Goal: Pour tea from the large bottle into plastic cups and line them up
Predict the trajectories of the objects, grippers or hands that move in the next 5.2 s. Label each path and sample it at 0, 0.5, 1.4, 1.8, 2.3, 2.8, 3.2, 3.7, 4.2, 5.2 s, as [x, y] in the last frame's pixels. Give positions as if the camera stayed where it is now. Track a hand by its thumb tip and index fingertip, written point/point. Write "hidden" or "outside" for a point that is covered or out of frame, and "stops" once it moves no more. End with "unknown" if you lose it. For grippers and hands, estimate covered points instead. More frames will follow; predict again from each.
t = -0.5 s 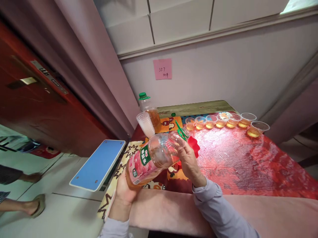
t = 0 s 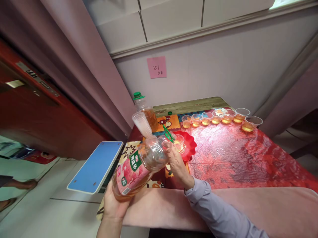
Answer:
right hand: [166, 147]/[158, 142] [166, 146]/[159, 151] [169, 144]/[161, 152] [168, 143]/[161, 151] [168, 143]/[160, 147] stops

